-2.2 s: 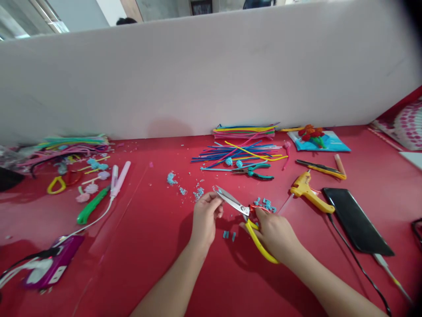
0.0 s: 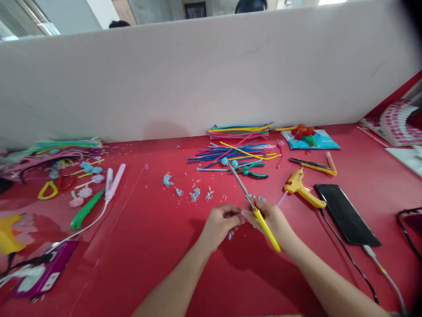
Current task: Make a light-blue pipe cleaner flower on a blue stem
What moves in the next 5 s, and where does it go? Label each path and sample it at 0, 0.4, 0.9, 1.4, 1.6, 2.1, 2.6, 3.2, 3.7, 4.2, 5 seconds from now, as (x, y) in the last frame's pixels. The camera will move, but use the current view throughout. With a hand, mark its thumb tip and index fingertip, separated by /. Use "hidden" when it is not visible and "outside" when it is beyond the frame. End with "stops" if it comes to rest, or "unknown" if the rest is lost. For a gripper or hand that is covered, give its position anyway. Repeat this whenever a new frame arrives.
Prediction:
yellow and red handled scissors: (255, 210) (247, 216) (248, 218) (248, 217) (248, 217) (250, 212) (256, 207) (263, 199) (263, 198) (261, 201) (260, 208)
short light-blue pipe cleaner piece: (241, 214) (218, 195) (217, 194) (217, 193) (216, 193) (219, 194) (241, 212) (245, 211) hidden hidden hidden
short light-blue pipe cleaner piece: hidden hidden hidden hidden hidden hidden (242, 222) (242, 222) (242, 222) (242, 222) (246, 214)
left hand: (244, 216)/(243, 218) (222, 197)/(221, 199) (221, 197)/(219, 199) (221, 197)/(220, 199) (221, 197)/(220, 198) (221, 196)/(219, 199) (240, 217)/(243, 218) (243, 211)/(243, 218) (227, 210)/(230, 208) (241, 222)/(243, 223) (231, 204)/(229, 216)
right hand: (245, 214)/(251, 217) (242, 220)/(253, 220) (243, 220)/(254, 222) (243, 220)/(256, 223) (243, 220)/(257, 224) (247, 216)/(258, 218) (245, 211)/(247, 214) (250, 206)/(254, 213) (269, 204)/(269, 206) (260, 205)/(262, 208) (252, 215)/(254, 219)

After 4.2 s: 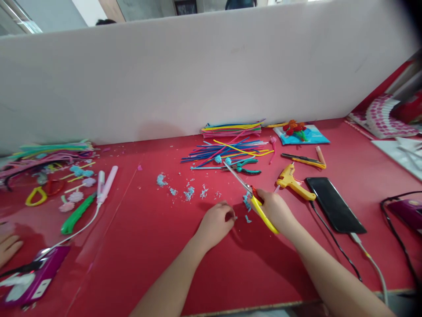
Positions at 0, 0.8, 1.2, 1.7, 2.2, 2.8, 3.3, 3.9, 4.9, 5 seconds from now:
yellow and red handled scissors: (253, 196) (252, 203) (246, 206) (242, 210) (242, 209) (240, 211) (240, 212) (239, 212) (243, 205) (245, 203)
short light-blue pipe cleaner piece: (235, 217) (238, 210) (236, 213) (235, 212) (235, 212) (209, 190) (208, 189) (208, 189) (217, 193) (224, 198)
left hand: (234, 218)/(236, 219) (223, 201)/(222, 212) (233, 216)/(235, 216) (231, 216)/(235, 215) (231, 216)/(236, 216) (212, 194)/(211, 194) (212, 195)/(210, 194) (212, 194)/(209, 195) (217, 195)/(218, 197) (224, 200)/(225, 203)
right hand: (253, 201)/(255, 204) (244, 210)/(246, 214) (243, 215)/(246, 217) (242, 214)/(246, 216) (241, 214)/(245, 216) (236, 214)/(246, 212) (235, 215)/(247, 217) (234, 215)/(246, 216) (237, 207)/(245, 209) (237, 206)/(242, 209)

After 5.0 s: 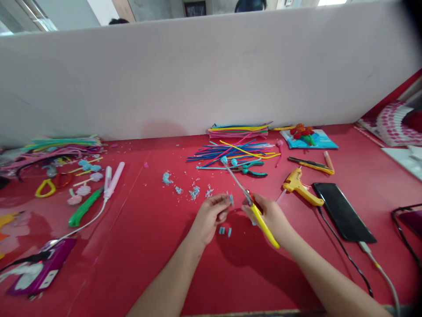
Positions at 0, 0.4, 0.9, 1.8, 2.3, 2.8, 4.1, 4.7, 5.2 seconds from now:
yellow and red handled scissors: (253, 205) (258, 204) (252, 209) (245, 215) (245, 214) (245, 214) (249, 211) (246, 214) (246, 214)
short light-blue pipe cleaner piece: (231, 199) (243, 214) (241, 212) (217, 190) (215, 190) (215, 190) (225, 194) (217, 190) (217, 190)
left hand: (231, 201)/(232, 204) (244, 214)/(243, 217) (240, 215)/(240, 219) (219, 193)/(220, 195) (219, 193)/(218, 195) (219, 193)/(219, 194) (227, 197)/(225, 198) (220, 194)/(219, 195) (220, 194)/(219, 196)
right hand: (244, 207)/(248, 211) (246, 212)/(250, 217) (244, 213)/(249, 215) (240, 217)/(251, 217) (239, 217)/(251, 218) (240, 216)/(253, 219) (244, 216)/(253, 212) (241, 216)/(253, 217) (241, 215)/(254, 219)

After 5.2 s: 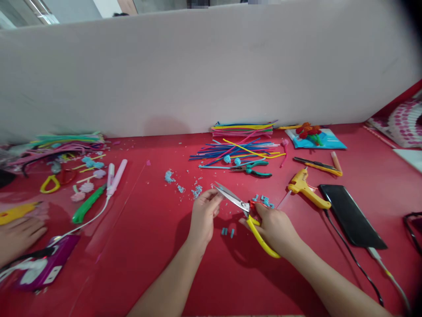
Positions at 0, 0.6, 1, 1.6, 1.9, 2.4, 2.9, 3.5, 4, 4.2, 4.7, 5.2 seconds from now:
yellow and red handled scissors: (249, 215) (250, 215) (253, 207) (261, 207) (261, 207) (261, 208) (251, 216) (250, 218) (250, 217) (250, 217) (250, 215) (262, 200)
short light-blue pipe cleaner piece: (220, 190) (220, 190) (233, 197) (248, 215) (248, 213) (247, 212) (221, 191) (221, 191) (220, 191) (220, 191) (220, 190) (239, 204)
left hand: (224, 194)/(222, 196) (224, 194)/(224, 195) (234, 199)/(234, 201) (251, 218)/(250, 222) (247, 216)/(248, 215) (246, 215)/(248, 217) (224, 196)/(223, 197) (224, 196)/(224, 196) (225, 195)/(225, 196) (224, 195)/(224, 196) (224, 195)/(223, 195) (238, 207)/(238, 207)
right hand: (244, 216)/(257, 220) (245, 216)/(258, 221) (246, 210)/(254, 213) (250, 215)/(255, 218) (251, 213)/(255, 216) (249, 212)/(255, 215) (246, 219)/(256, 218) (244, 220)/(255, 221) (244, 219)/(257, 222) (244, 219)/(257, 223) (246, 217)/(259, 223) (251, 207)/(253, 211)

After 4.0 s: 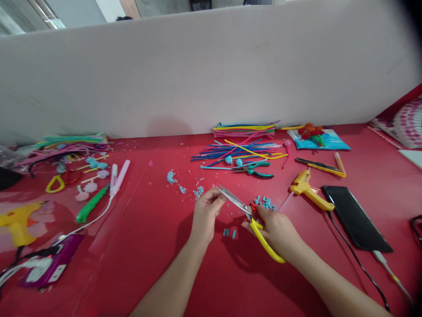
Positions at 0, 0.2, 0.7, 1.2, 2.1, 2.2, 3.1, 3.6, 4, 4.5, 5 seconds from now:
yellow and red handled scissors: (252, 218) (252, 218) (252, 217) (264, 201) (274, 191) (274, 192) (268, 198) (256, 205) (245, 213) (260, 207) (260, 206)
short light-blue pipe cleaner piece: (222, 192) (222, 192) (222, 191) (240, 205) (254, 206) hidden hidden hidden hidden hidden hidden
short light-blue pipe cleaner piece: (234, 234) (234, 234) (234, 234) (234, 234) (234, 234) (234, 234) (239, 220) (242, 213) (238, 209) (245, 211) (239, 206)
left hand: (226, 196)/(226, 197) (226, 196)/(225, 196) (226, 196)/(225, 196) (240, 208)/(240, 208) (245, 208)/(244, 221) (237, 202)/(235, 217) (234, 232)/(234, 234) (241, 215)/(240, 218) (238, 210)/(238, 214) (245, 212)/(245, 215) (237, 207)/(236, 209)
right hand: (246, 221)/(258, 223) (246, 220)/(259, 224) (248, 218)/(260, 224) (252, 208)/(254, 212) (256, 202)/(261, 214) unknown

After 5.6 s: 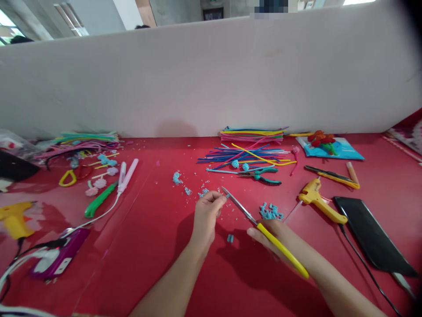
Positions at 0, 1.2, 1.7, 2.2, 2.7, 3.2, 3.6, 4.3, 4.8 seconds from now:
yellow and red handled scissors: (258, 225) (255, 225) (263, 203) (262, 206) (258, 212) (265, 207) (260, 217) (256, 224) (255, 224)
short light-blue pipe cleaner piece: (226, 195) (222, 194) (246, 209) (249, 211) (249, 220) (252, 216) (234, 200) (227, 196) (226, 196)
left hand: (226, 198)/(221, 205) (224, 199)/(220, 205) (243, 209)/(242, 213) (249, 214)/(248, 213) (249, 224)/(250, 224) (253, 217)/(253, 222) (233, 199)/(232, 203) (228, 198)/(228, 201) (228, 199)/(227, 202)
right hand: (247, 233)/(263, 242) (245, 230)/(261, 241) (250, 212)/(256, 219) (250, 216)/(253, 220) (252, 219)/(258, 221) (252, 214)/(256, 219) (249, 229)/(262, 233) (248, 235)/(264, 243) (246, 233)/(264, 242)

